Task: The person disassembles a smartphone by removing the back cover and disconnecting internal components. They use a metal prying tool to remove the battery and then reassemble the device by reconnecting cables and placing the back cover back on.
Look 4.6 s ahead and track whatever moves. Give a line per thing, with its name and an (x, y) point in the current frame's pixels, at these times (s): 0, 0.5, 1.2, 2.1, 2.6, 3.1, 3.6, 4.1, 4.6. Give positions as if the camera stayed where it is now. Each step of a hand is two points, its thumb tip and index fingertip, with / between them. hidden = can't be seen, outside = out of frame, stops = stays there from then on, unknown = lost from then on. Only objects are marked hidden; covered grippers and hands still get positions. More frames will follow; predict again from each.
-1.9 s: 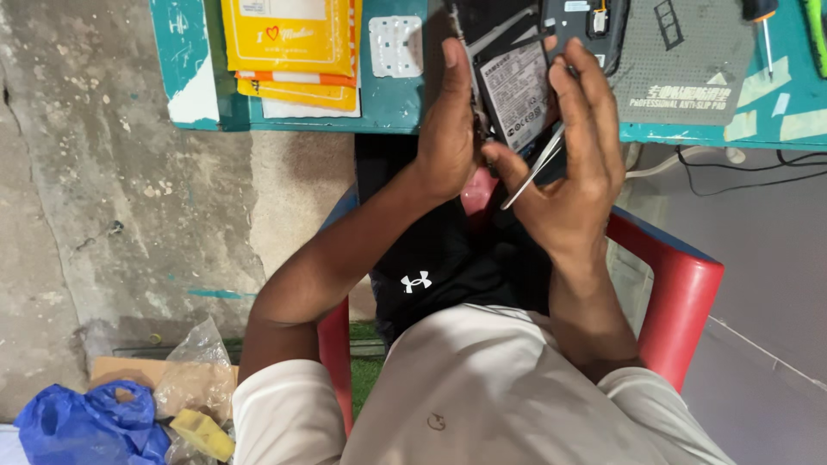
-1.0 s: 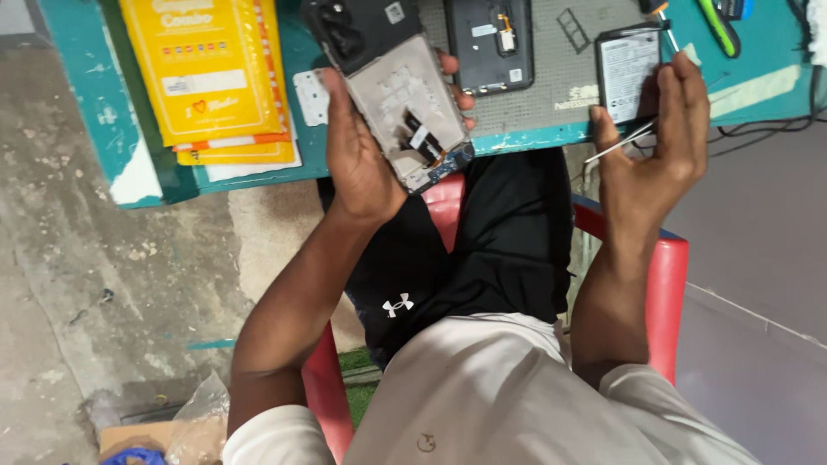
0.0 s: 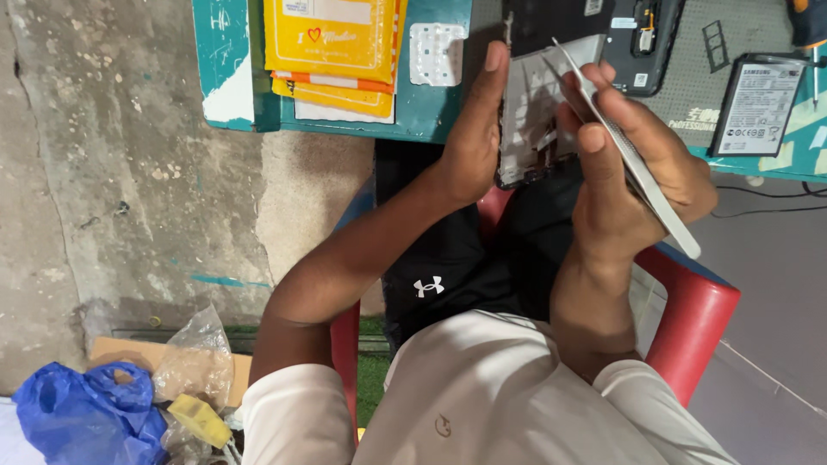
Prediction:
opened smartphone body: (549, 71) (554, 77) (554, 76) (566, 84) (556, 80) (558, 78) (566, 109) (577, 129) (574, 131)
metal tweezers: (629, 155) (621, 163) (630, 166) (700, 140) (682, 151) (637, 182) (798, 70) (783, 113) (769, 117)
black plastic motherboard cover: (558, 21) (569, 27) (569, 29) (587, 36) (567, 29) (572, 25) (587, 60) (601, 103) (597, 106)
left hand: (487, 62)/(569, 64) (495, 66)/(585, 86) (497, 66)/(589, 82) (516, 80)/(583, 100) (499, 66)/(570, 95) (500, 57)/(590, 91) (504, 91)/(584, 110) (531, 131)/(589, 110) (528, 134)/(590, 120)
right hand: (592, 119)/(620, 84) (583, 118)/(609, 100) (595, 121)/(618, 105) (628, 89)/(633, 87) (596, 84)/(605, 77) (594, 117)/(614, 102) (775, 61)/outside (721, 100)/(817, 66) (708, 108)/(818, 70)

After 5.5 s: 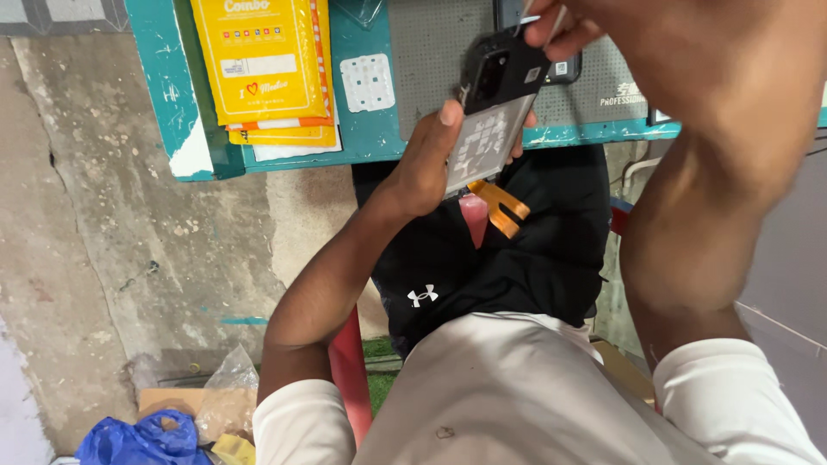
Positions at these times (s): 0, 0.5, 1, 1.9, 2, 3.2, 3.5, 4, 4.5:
opened smartphone body: (498, 111) (492, 105) (494, 102) (478, 106) (480, 107) (483, 98) (499, 112) (506, 108) (509, 123)
metal tweezers: hidden hidden hidden (705, 89) (699, 104) (744, 26) (703, 78) (675, 148) (691, 141)
black plastic motherboard cover: (507, 67) (506, 57) (503, 56) (485, 50) (487, 52) (496, 49) (512, 72) (528, 72) (529, 93)
left hand: (447, 107)/(522, 109) (439, 92)/(521, 103) (432, 85)/(523, 102) (405, 59)/(516, 97) (407, 62)/(517, 99) (411, 81)/(514, 95) (434, 111)/(519, 112) (452, 120)/(521, 105) (456, 134)/(525, 106)

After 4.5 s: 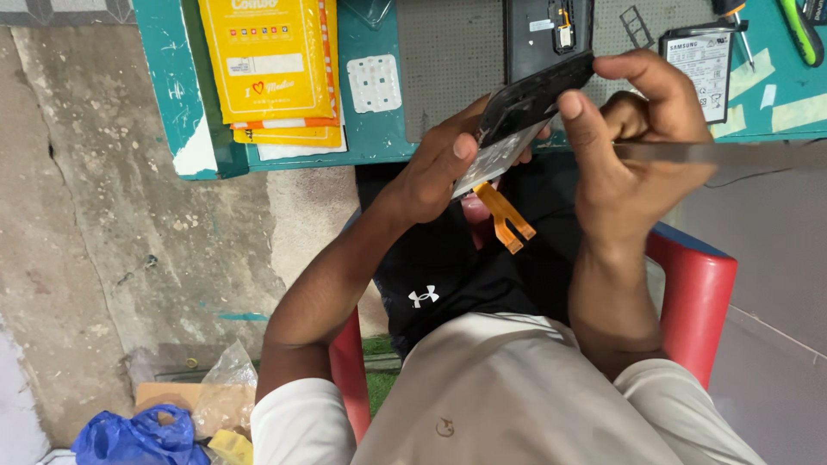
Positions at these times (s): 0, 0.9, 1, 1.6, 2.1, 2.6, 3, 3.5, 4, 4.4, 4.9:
opened smartphone body: (517, 129) (489, 95) (463, 85) (379, 74) (358, 68) (383, 70) (448, 63) (458, 72) (495, 88) (485, 74) (486, 73)
Samsung phone battery: (700, 71) (700, 71) (700, 71) (700, 71) (700, 71) (700, 71) (699, 66) (715, 82) (702, 82) (515, 113) (505, 109)
metal tweezers: (698, 152) (719, 68) (727, 53) outside (462, 3) (408, 11) stops
black plastic motherboard cover: (536, 98) (612, 39) (627, 18) (471, 45) (477, 22) stops
left hand: (464, 140)/(533, 113) (409, 76)/(522, 93) (379, 70)/(504, 79) (293, 43)/(420, 16) (276, 42)/outside (302, 43)/(428, 22) (359, 58)/(487, 47) (373, 80)/(502, 56) (421, 113)/(526, 81) (421, 107)/(514, 65) (417, 96)/(511, 63)
right hand: (571, 91)/(610, 67) (669, 33)/(668, 70) (678, 12)/(677, 54) (465, 2)/(490, 6) (445, 133)/(433, 56) (447, 113)/(433, 49) (662, 79)/(732, 53) (683, 126)/(733, 113) (655, 153)/outside (459, 161)/(538, 59) (450, 164)/(544, 53)

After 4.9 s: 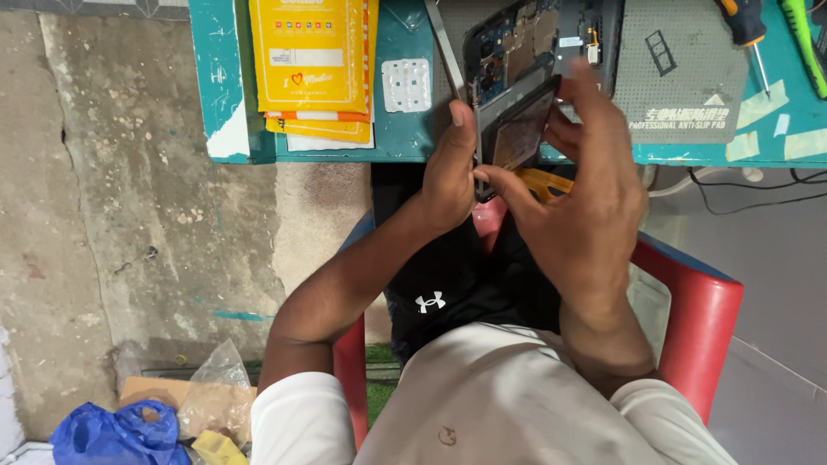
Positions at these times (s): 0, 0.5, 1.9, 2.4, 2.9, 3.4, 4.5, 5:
opened smartphone body: (513, 93) (506, 97) (536, 141) (529, 132) (531, 130) (537, 128) (538, 134) (535, 137)
Samsung phone battery: (523, 129) (509, 135) (515, 179) (512, 171) (514, 159) (516, 160) (507, 169) (507, 170)
left hand: (450, 108)/(535, 87) (467, 133)/(531, 85) (523, 174)/(543, 146) (522, 168)/(531, 145) (527, 160)/(545, 128) (530, 162)/(542, 133) (530, 170)/(544, 120) (528, 170)/(541, 122)
right hand: (476, 173)/(578, 76) (476, 170)/(553, 109) (572, 145)/(597, 114) (570, 133)/(607, 101) (569, 128)/(593, 111) (565, 134)/(591, 111) (549, 150)/(581, 132) (553, 142)/(579, 130)

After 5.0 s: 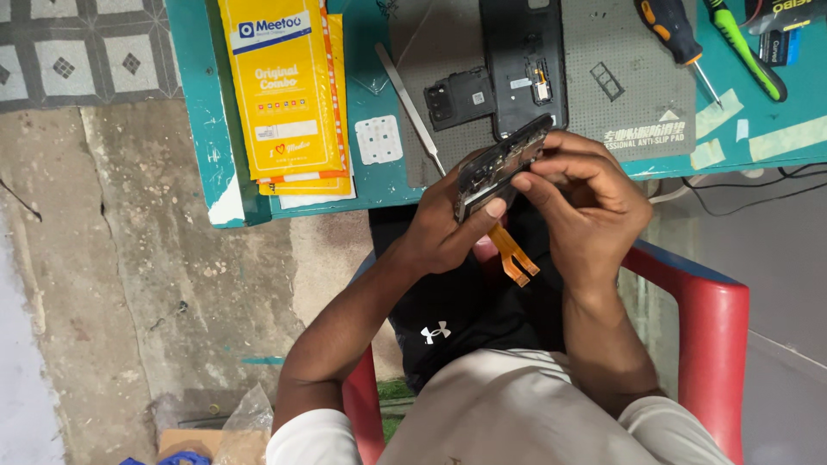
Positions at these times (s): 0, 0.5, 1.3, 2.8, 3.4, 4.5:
opened smartphone body: (501, 173) (507, 183) (512, 198) (503, 173) (515, 190) (464, 185)
Samsung phone battery: (491, 200) (490, 207) hidden (498, 207) (518, 222) (470, 214)
left hand: (499, 204)/(507, 158) (500, 212)/(512, 164) (504, 224)/(523, 174) (501, 199)/(527, 171) (490, 192)/(508, 176) (431, 156)/(450, 156)
right hand: (518, 177)/(539, 164) (528, 176)/(553, 159) (533, 189)/(546, 169) (539, 159)/(546, 152) (542, 168)/(554, 157) (527, 129)/(537, 94)

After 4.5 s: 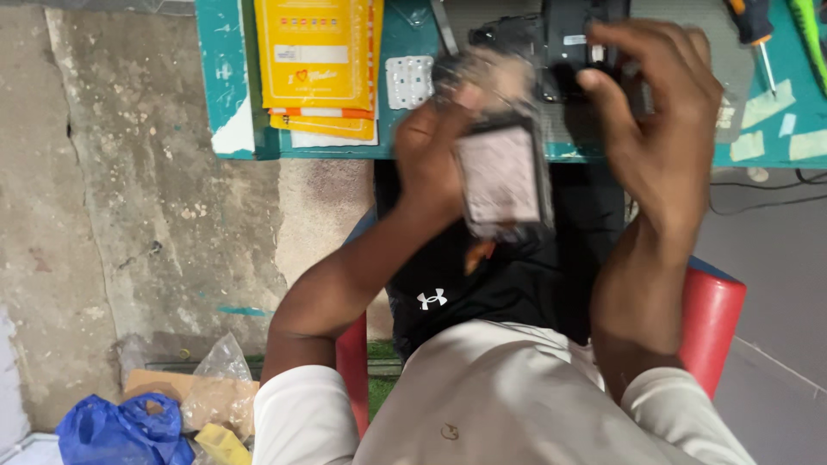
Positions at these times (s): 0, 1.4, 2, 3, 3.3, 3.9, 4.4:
opened smartphone body: (496, 142) (518, 152) (519, 153) (523, 152) (525, 153) (526, 147) (541, 150)
Samsung phone battery: (499, 174) (513, 184) (513, 185) (515, 185) (515, 185) (518, 178) (526, 182)
black plastic motherboard cover: (504, 36) (547, 88) (530, 103) (533, 106) (537, 107) (539, 99) (552, 118)
left hand: (466, 104)/(485, 108) (508, 118)/(520, 129) (493, 109)/(506, 136) (505, 115)/(504, 147) (501, 111)/(518, 133) (520, 126)/(534, 110) (519, 131)/(541, 120)
right hand: (579, 84)/(600, 43) (540, 124)/(651, 7) (531, 138)/(617, 24) (557, 113)/(599, 42) (563, 112)/(591, 57) (570, 97)/(590, 69) (581, 121)/(607, 75)

